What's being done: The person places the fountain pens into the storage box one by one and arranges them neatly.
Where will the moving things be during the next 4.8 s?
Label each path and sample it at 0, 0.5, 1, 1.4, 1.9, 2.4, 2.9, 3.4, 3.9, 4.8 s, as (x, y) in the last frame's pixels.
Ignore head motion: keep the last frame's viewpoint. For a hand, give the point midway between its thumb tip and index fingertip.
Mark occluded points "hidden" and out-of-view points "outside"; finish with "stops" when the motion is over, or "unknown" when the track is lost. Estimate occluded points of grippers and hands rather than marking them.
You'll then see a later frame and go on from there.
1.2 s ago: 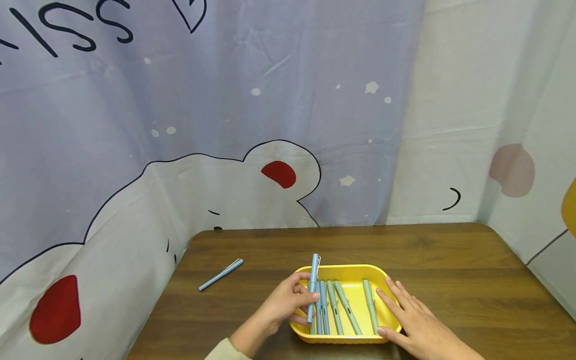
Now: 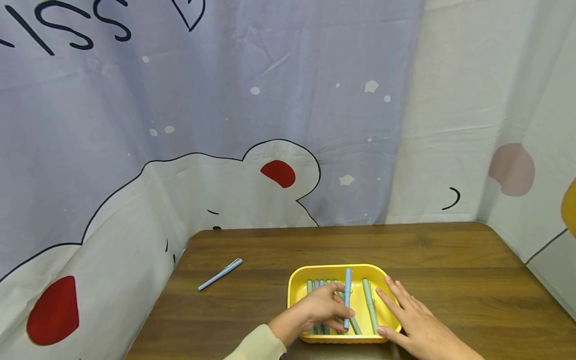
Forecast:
light blue fountain pen: (347, 298) (355, 301) (358, 303) (361, 304) stops
left hand: (348, 300) (356, 304) (358, 305) (362, 306) (362, 306) (349, 292) (314, 268) (261, 258) (240, 267) (228, 268)

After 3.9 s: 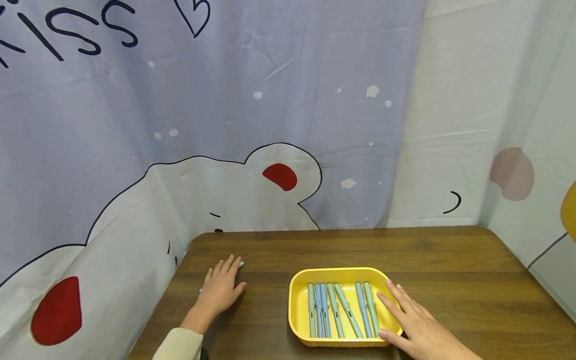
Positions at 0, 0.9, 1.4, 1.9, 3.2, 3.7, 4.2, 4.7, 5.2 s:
light blue fountain pen: (222, 277) (222, 277) (223, 277) (226, 279) (266, 275) (282, 286) (297, 290) (317, 295) (327, 297)
left hand: (242, 269) (229, 270) (227, 273) (227, 275) (267, 264) (284, 275) (298, 282) (316, 287) (326, 290)

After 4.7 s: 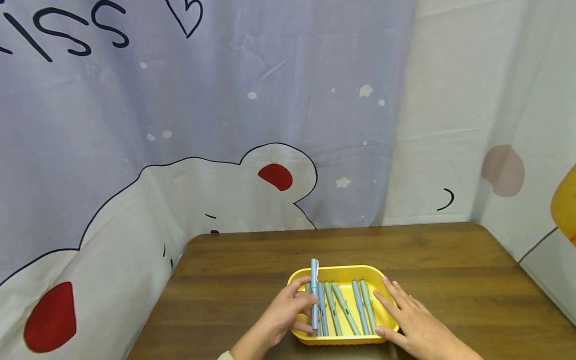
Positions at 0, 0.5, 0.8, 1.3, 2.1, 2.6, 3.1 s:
light blue fountain pen: (315, 294) (325, 297) (331, 298) (341, 302) (350, 305) (353, 307) hidden
left hand: (314, 286) (324, 289) (330, 292) (340, 297) (348, 301) (351, 303) unknown

